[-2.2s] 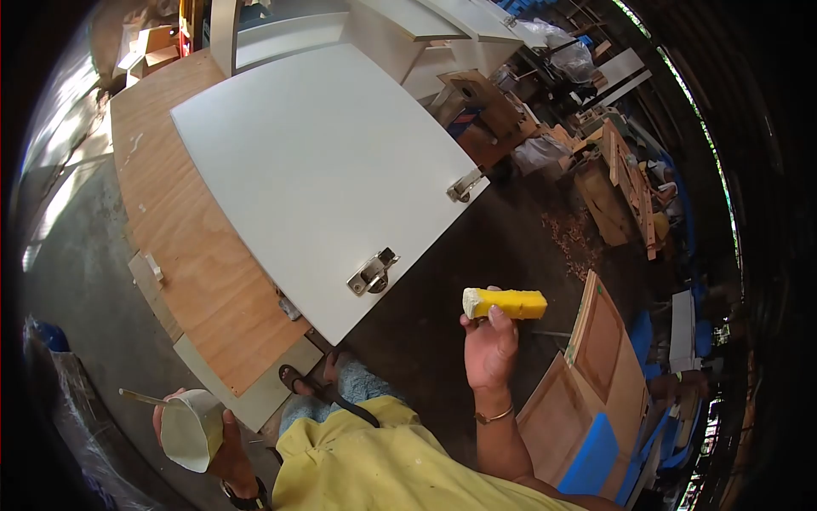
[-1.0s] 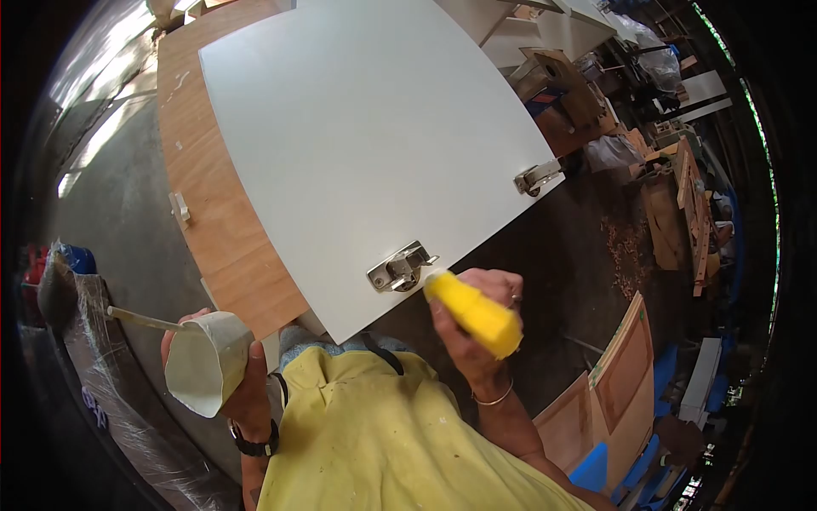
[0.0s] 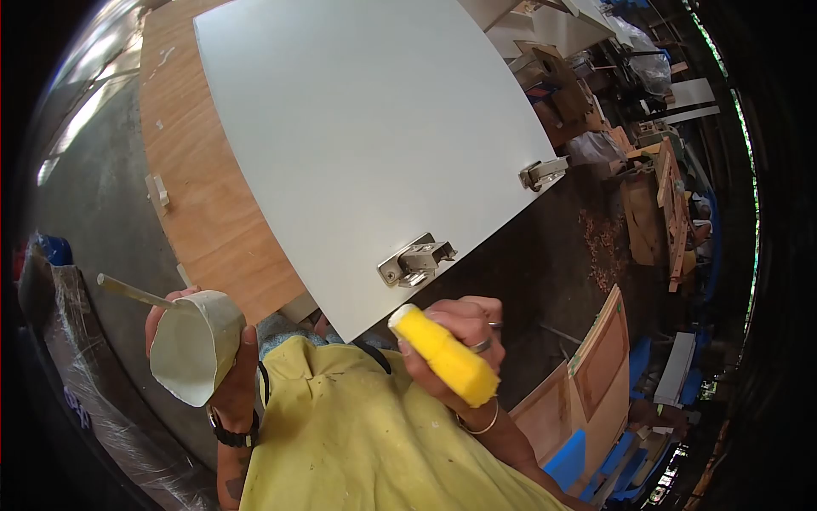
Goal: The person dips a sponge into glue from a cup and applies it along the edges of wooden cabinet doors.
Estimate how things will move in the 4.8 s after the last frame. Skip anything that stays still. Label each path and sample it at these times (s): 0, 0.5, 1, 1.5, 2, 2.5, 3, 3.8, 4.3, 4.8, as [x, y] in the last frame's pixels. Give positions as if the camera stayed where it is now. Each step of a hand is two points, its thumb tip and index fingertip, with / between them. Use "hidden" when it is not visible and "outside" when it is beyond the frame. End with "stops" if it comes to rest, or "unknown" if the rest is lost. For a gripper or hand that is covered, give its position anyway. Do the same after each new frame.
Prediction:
yellow sponge: [444, 355] [424, 375] [432, 370] [424, 374] [535, 280] [498, 308] [553, 260] [530, 267] [508, 277] [544, 233]
left hand: [250, 323]/[164, 300] [246, 326]/[163, 299] [243, 326]/[168, 295] [237, 328]/[163, 294] [240, 324]/[155, 299] [232, 324]/[165, 300] stops
right hand: [406, 332]/[422, 322] [392, 345]/[403, 333] [395, 351]/[403, 337] [388, 348]/[390, 341] [496, 268]/[513, 259] [458, 297]/[473, 284] [554, 256]/[547, 245] [492, 265]/[514, 252] [468, 281]/[489, 267] [511, 241]/[530, 233]

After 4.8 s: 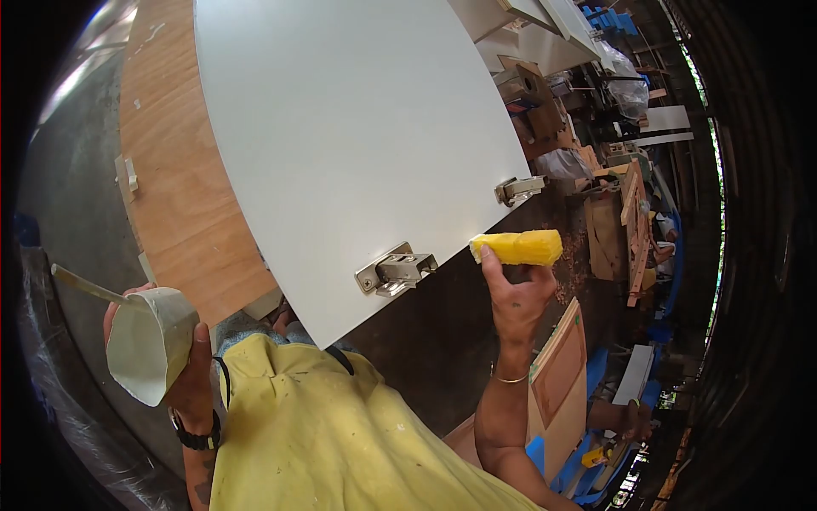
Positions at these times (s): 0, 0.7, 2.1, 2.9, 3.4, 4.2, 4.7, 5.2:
yellow sponge: [517, 248] [494, 270] [364, 401] [523, 259] [486, 282] [506, 258] [474, 295] [486, 300]
white glue cup with stir stick: [151, 345] [149, 344] [149, 326] [149, 336] [158, 347] [162, 347] [166, 345] [165, 352]
left hand: [190, 322]/[122, 292] [199, 319]/[123, 291] [200, 311]/[128, 273] [199, 311]/[127, 282] [194, 321]/[126, 296] [207, 320]/[136, 296] [210, 317]/[137, 294] [210, 322]/[136, 303]
right hand: [484, 254]/[503, 247] [456, 275]/[477, 263] [338, 381]/[338, 376] [489, 258]/[506, 249] [450, 276]/[470, 272] [473, 257]/[490, 248] [437, 291]/[455, 281] [445, 295]/[463, 288]

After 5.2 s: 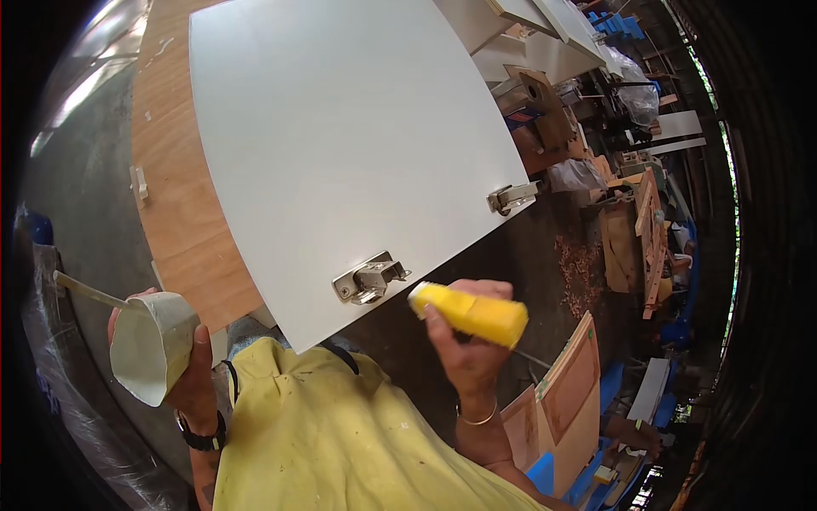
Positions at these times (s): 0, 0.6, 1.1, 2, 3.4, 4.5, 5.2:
yellow sponge: [470, 313] [509, 255] [496, 359] [52, 371] hidden [46, 261] [39, 248]
white glue cup with stir stick: [153, 347] [157, 354] [160, 351] [130, 275] [64, 286] [64, 273] [46, 253]
left hand: [196, 323]/[130, 301] [198, 331]/[134, 309] [201, 333]/[134, 312] [170, 290]/[90, 220] [95, 308]/[38, 238] [93, 292]/[39, 228] unknown
right hand: [428, 308]/[445, 300] [478, 255]/[494, 246] [450, 354]/[471, 340] [55, 339]/[39, 276] unknown

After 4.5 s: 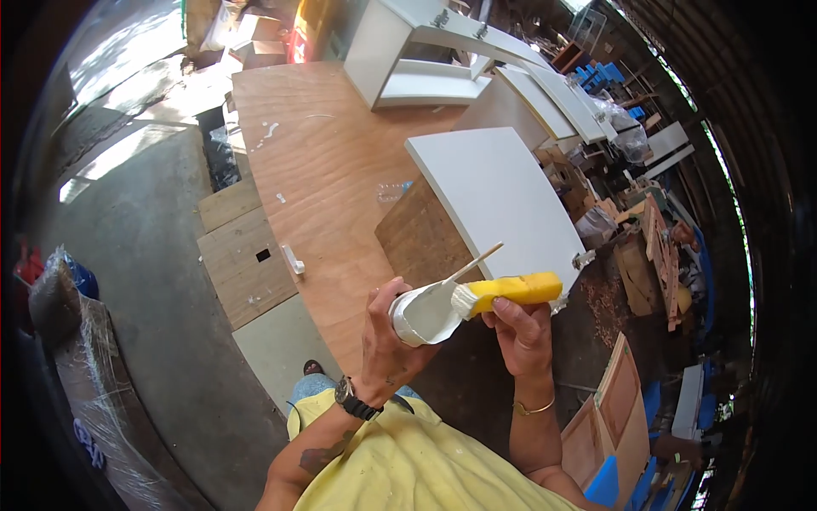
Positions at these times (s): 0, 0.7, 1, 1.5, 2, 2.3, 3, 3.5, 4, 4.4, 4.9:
yellow sponge: [508, 293] [477, 290] [393, 270] [317, 239] [434, 248] [464, 265] [438, 195] [434, 179] [419, 154] [425, 152] [404, 135]
white glue cup with stir stick: [425, 314] [385, 303] [310, 272] [258, 227] [308, 177] [302, 156] [350, 108] [375, 113] stops
left hand: [440, 326]/[399, 282] [404, 310]/[354, 273] [330, 287]/[276, 236] [275, 255]/[242, 189] [323, 212]/[307, 154] [325, 184]/[308, 136] [361, 133]/[367, 100] [379, 138]/[394, 110] [383, 138]/[400, 119] stops
right hand: [499, 305]/[503, 281] [461, 299]/[468, 279] [371, 273]/[391, 250] [300, 245]/[331, 219] [442, 263]/[436, 239] [473, 276]/[466, 257] [429, 188]/[443, 185] [427, 179]/[441, 169] [415, 156]/[427, 150] [418, 159]/[433, 148] [400, 138]/[411, 132]

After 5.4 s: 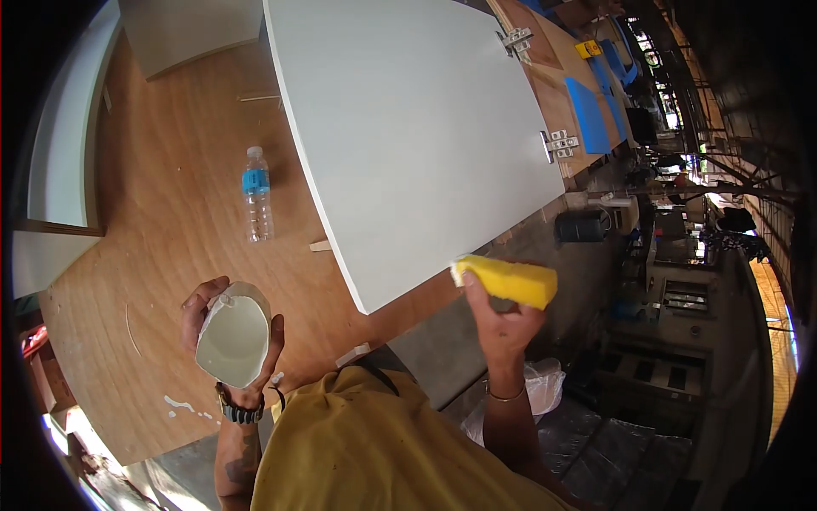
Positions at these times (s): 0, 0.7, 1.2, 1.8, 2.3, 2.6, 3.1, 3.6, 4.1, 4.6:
yellow sponge: [507, 280] [526, 281] [552, 244] [558, 247] [543, 292] [547, 289] [563, 278] [546, 263] [540, 249] [548, 249]
white glue cup with stir stick: [234, 336] [230, 340] [231, 344] [232, 345] [225, 378] [257, 417] [305, 437] [277, 428] [237, 386] [220, 367]
left hand: [270, 320]/[217, 284] [269, 323]/[216, 294] [269, 326]/[218, 296] [272, 324]/[209, 298] [263, 349]/[202, 330] [286, 381]/[211, 393] [330, 392]/[259, 422] [300, 385]/[250, 395] [268, 341]/[213, 345] [243, 325]/[200, 325]
right hand: [471, 273]/[490, 266] [487, 271]/[507, 261] [524, 240]/[540, 236] [532, 240]/[543, 236] [516, 286]/[531, 273] [522, 293]/[542, 270] [543, 269]/[559, 255] [522, 258]/[542, 241] [516, 244]/[527, 236] [520, 242]/[534, 233]

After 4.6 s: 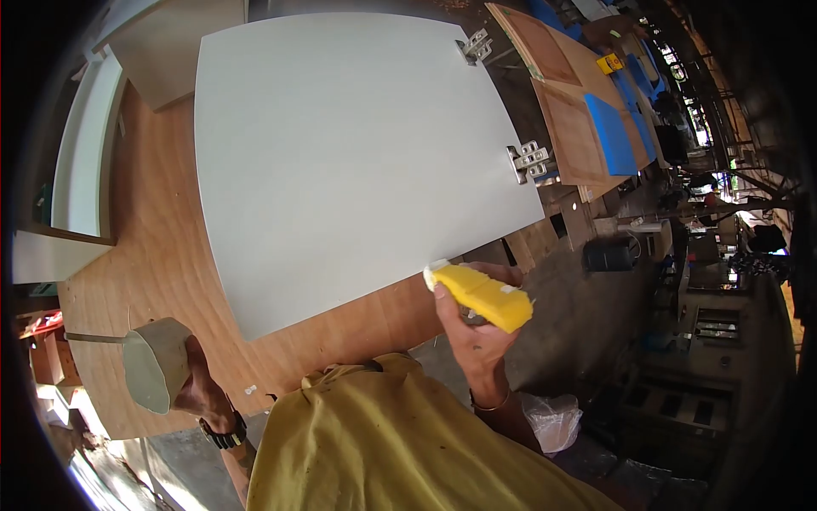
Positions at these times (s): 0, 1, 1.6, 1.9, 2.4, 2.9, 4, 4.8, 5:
yellow sponge: [480, 294] [483, 281] [493, 273] [542, 245] [546, 239] [572, 227] [290, 335] [185, 285] [167, 269]
white glue cup with stir stick: [157, 365] [153, 369] [161, 380] [162, 379] [164, 376] [163, 381] [200, 448] [196, 462] [194, 463]
left hand: [179, 337]/[147, 331] [177, 340]/[146, 338] [185, 349]/[149, 350] [187, 348]/[152, 352] [190, 344]/[154, 349] [187, 348]/[151, 352] [219, 421]/[172, 440] [208, 434]/[171, 453] [205, 434]/[169, 453]
right hand: [445, 284]/[457, 275] [448, 273]/[460, 263] [464, 264]/[475, 254] [515, 238]/[528, 233] [520, 235]/[528, 229] [552, 221]/[559, 215] [284, 372]/[267, 345] [207, 310]/[188, 285] [196, 305]/[173, 276]

